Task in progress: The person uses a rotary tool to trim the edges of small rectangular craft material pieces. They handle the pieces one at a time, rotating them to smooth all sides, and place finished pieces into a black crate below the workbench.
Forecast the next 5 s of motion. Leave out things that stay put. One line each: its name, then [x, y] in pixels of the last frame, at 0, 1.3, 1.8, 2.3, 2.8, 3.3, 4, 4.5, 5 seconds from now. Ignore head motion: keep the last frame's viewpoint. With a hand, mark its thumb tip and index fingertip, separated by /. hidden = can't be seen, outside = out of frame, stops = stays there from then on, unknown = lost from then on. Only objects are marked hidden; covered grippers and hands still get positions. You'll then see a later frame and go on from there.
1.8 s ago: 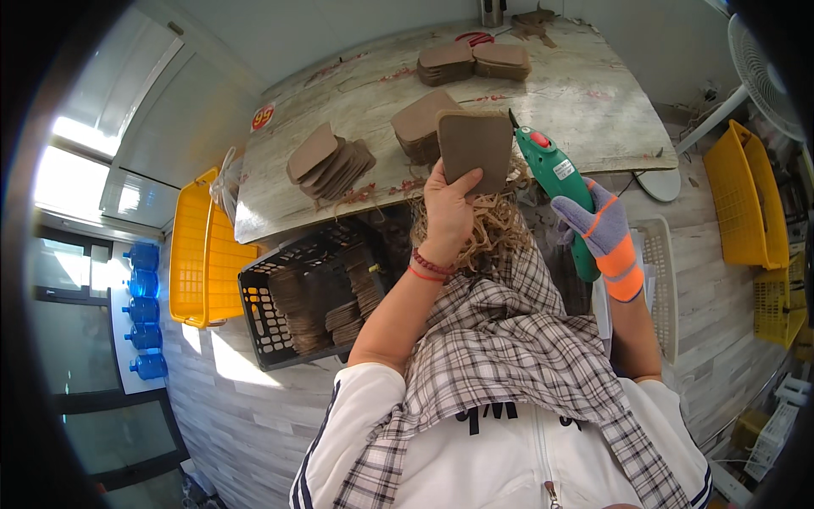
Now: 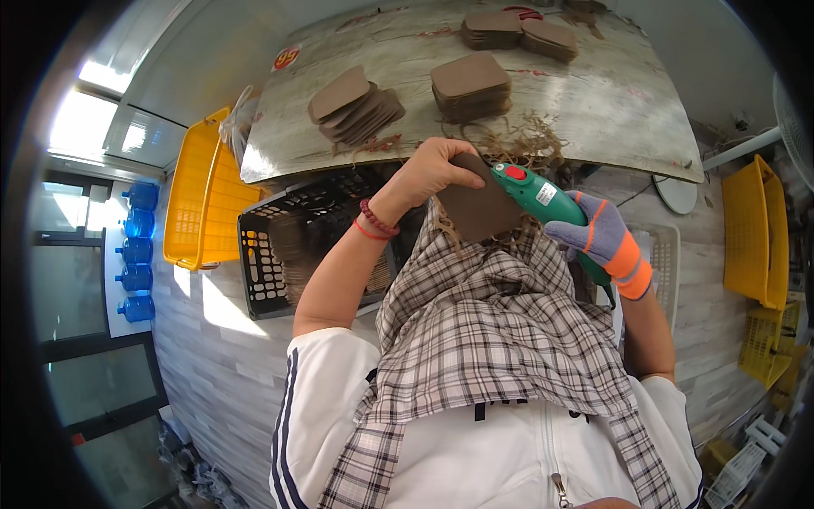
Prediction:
green electric cutter: [549, 206] [570, 207] [577, 176] [583, 173] [600, 177] [585, 197] [573, 200] [572, 209] [558, 205]
brown rectangular piece: [478, 200] [340, 91] stops
brown rectangular piece: [469, 74] [473, 70] [490, 68] [512, 86] [523, 124] [506, 156] [469, 158] [472, 162] [483, 187]
left hand: [481, 184]/[483, 171] [455, 80]/[438, 67] [493, 90]/[478, 72] [514, 110]/[498, 89] [510, 145]/[506, 120] [484, 175]/[495, 145] [456, 147]/[452, 135] [460, 149]/[458, 136] [477, 168]/[481, 146]
right hand: [546, 228]/[549, 212] [561, 218]/[566, 207] [567, 189]/[574, 179] [572, 186]/[578, 180] [589, 193]/[593, 184] [579, 220]/[584, 202] [570, 222]/[573, 208] [569, 230]/[571, 210] [555, 228]/[560, 211]

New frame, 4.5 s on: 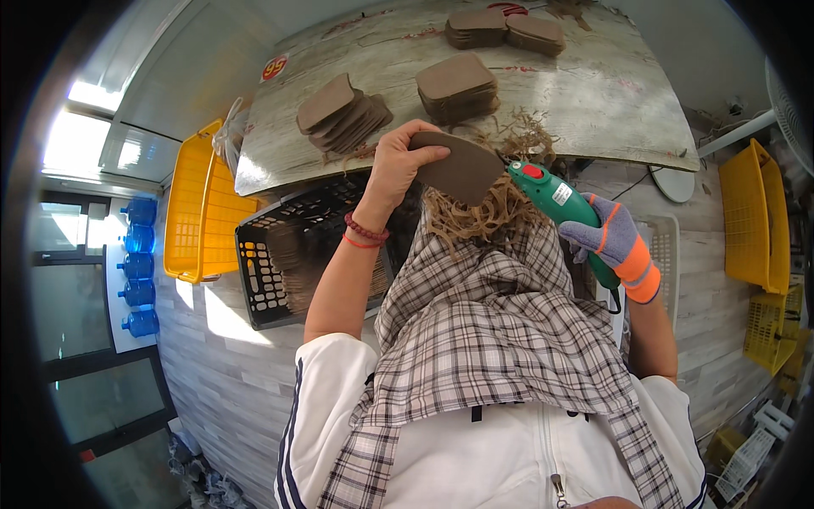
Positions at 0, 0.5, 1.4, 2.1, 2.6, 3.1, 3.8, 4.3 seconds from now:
green electric cutter: [563, 206] [549, 203] [555, 197] [564, 189] [562, 171] [569, 162] [580, 196] [558, 191]
brown rectangular piece: [457, 167] [470, 191] [326, 96] stops
brown rectangular piece: [454, 76] [454, 76] [454, 76] [444, 54] [468, 73] [494, 103] [479, 142] [487, 182]
left hand: [447, 151]/[445, 139] [465, 170]/[468, 147] [327, 90]/[314, 73] [435, 70]/[416, 69] [474, 94]/[456, 78] [504, 126]/[485, 106] [466, 164]/[469, 133] [471, 197]/[477, 171]
right hand: [561, 228]/[563, 207] [546, 226]/[551, 209] [552, 211]/[556, 201] [558, 203]/[562, 193] [552, 185]/[558, 176] [557, 175]/[564, 170] [575, 218]/[579, 200] [555, 214]/[559, 201]

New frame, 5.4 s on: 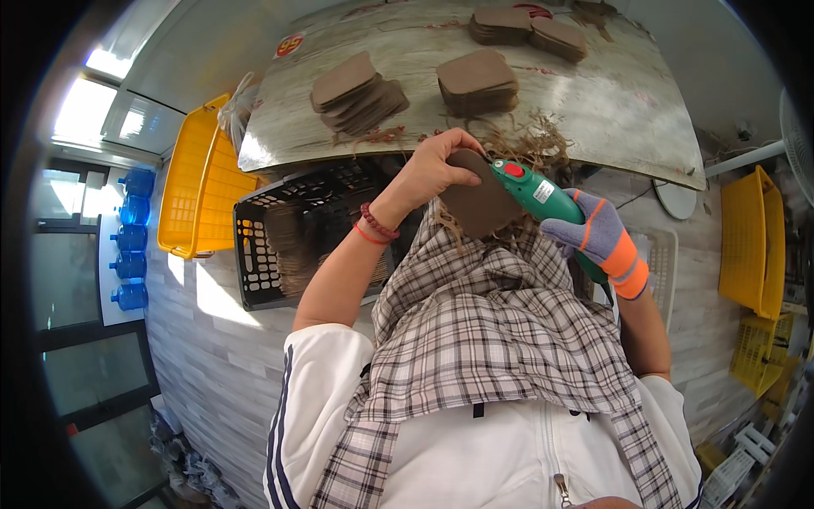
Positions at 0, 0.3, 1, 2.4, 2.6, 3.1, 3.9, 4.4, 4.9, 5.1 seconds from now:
green electric cutter: [547, 204] [547, 184] [568, 196] [585, 162] [592, 158] [597, 191] [580, 198] [558, 206] [540, 193] [559, 192]
brown rectangular piece: [480, 195] [450, 164] [343, 75] [343, 75] [343, 75] [343, 75] [343, 75] [343, 75] [343, 75] hidden
brown rectangular piece: [474, 71] [474, 71] [474, 71] [518, 98] [524, 112] [505, 128] [478, 159] [471, 175] [439, 173] [321, 70]
left hand: [477, 180]/[483, 150] [430, 143]/[430, 107] [460, 76]/[442, 52] [521, 119]/[508, 97] [525, 134]/[515, 112] [486, 147]/[493, 117] [463, 157]/[459, 137] [469, 162]/[469, 146] [430, 154]/[433, 118] [312, 73]/[307, 62]
right hand: [541, 226]/[546, 208] [537, 205]/[542, 189] [562, 209]/[567, 201] [573, 175]/[580, 172] [579, 172]/[584, 171] [591, 211]/[594, 196] [577, 220]/[578, 206] [556, 228]/[558, 212] [536, 213]/[539, 199] [556, 207]/[558, 199]

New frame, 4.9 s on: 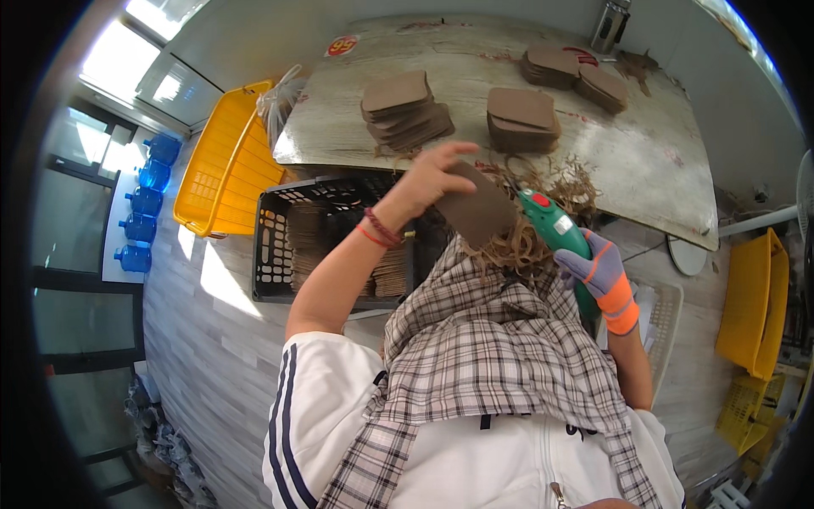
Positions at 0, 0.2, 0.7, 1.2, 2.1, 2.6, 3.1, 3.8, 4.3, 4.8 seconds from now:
green electric cutter: [562, 235] [579, 236] [584, 241] [585, 239] [595, 242] [618, 245] [618, 248] [617, 244] [606, 254] [599, 244]
brown rectangular piece: [474, 204] [376, 83] hidden hidden hidden hidden hidden hidden hidden hidden
stack of brown pieces: hidden [395, 107] [397, 106] [406, 108] [315, 123] [285, 198] [350, 248] stops
left hand: [467, 184]/[475, 149] [366, 83]/[361, 71] [393, 105]/[390, 89] [400, 121]/[391, 76] [331, 130]/[307, 114] [291, 218]/[278, 194] [349, 256]/[354, 238] [344, 243]/[347, 231] [408, 112]/[408, 91] [413, 127]/[408, 97]
right hand: [557, 253]/[560, 240] [574, 250]/[577, 242] [579, 256]/[584, 247] [579, 254]/[585, 245] [590, 251]/[593, 249] [614, 255]/[615, 258] [615, 257]/[616, 259] [613, 258]/[614, 260] [599, 266]/[605, 262] [590, 258]/[599, 247]

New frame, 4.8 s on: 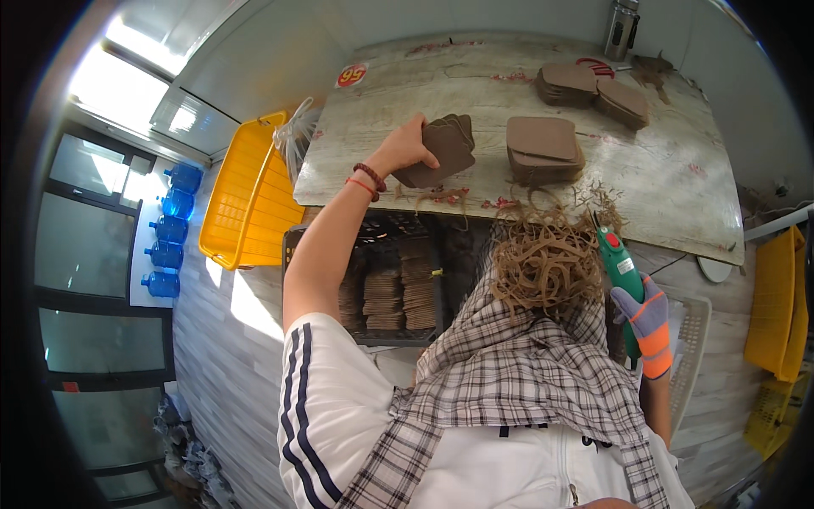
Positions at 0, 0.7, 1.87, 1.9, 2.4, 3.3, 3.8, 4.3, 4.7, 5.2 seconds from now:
green electric cutter: [623, 275] [528, 161] [515, 164] [521, 166] [679, 238] [672, 264] [668, 284] [645, 306] [632, 306] [625, 281]
stack of brown pieces: [436, 150] [450, 150] [440, 140] [433, 130] [355, 254] [389, 267] [383, 268] hidden hidden hidden
brown rectangular piece: [542, 137] [542, 137] [542, 137] [542, 137] [542, 137] [542, 137] [542, 137] [542, 137] [542, 137] [509, 121]
left hand: [433, 162]/[426, 130] [445, 176]/[429, 137] [442, 163]/[425, 126] [431, 153]/[410, 118] [347, 266]/[344, 240] [392, 270]/[393, 254] [425, 271]/[415, 250] [393, 217]/[389, 203] [521, 135]/[526, 98] [522, 137]/[510, 120]
right hand: [614, 290]/[623, 276] [503, 162]/[526, 165] [493, 181]/[519, 178] [504, 183]/[526, 177] [678, 258]/[676, 263] [672, 282]/[670, 284] [664, 297]/[665, 297] [633, 315]/[645, 298] [618, 322]/[638, 298] [615, 294]/[630, 272]

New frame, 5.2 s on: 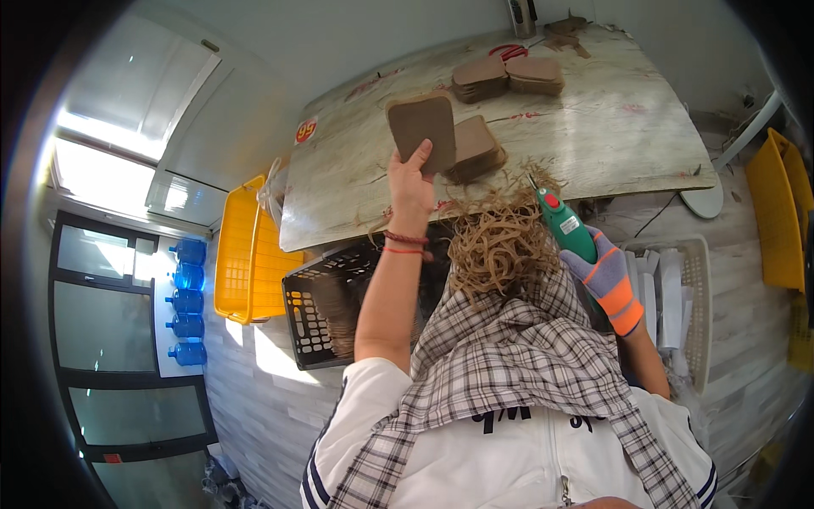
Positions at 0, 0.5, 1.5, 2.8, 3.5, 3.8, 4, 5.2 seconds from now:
green electric cutter: [574, 239] [577, 219] [598, 219] [562, 252] [559, 240] [569, 245] [573, 250] [573, 207]
brown rectangular piece: [422, 132] [483, 135] [511, 179] [476, 232] [398, 190] [390, 194] stops
brown rectangular piece: [473, 139] [473, 139] [473, 139] [473, 139] [473, 139] [473, 139] [462, 144] [494, 149]
left hand: [431, 142]/[420, 131] [494, 151]/[481, 136] [507, 198]/[504, 175] [477, 220]/[475, 210] [394, 189]/[388, 176] [447, 158]/[428, 128] [457, 160]/[441, 130] [512, 164]/[497, 149]
right hand: [564, 254]/[578, 230] [567, 235]/[576, 220] [591, 240]/[596, 222] [562, 274]/[564, 252] [553, 259]/[559, 243] [563, 261]/[570, 247] [564, 265]/[572, 249] [563, 222]/[572, 216]

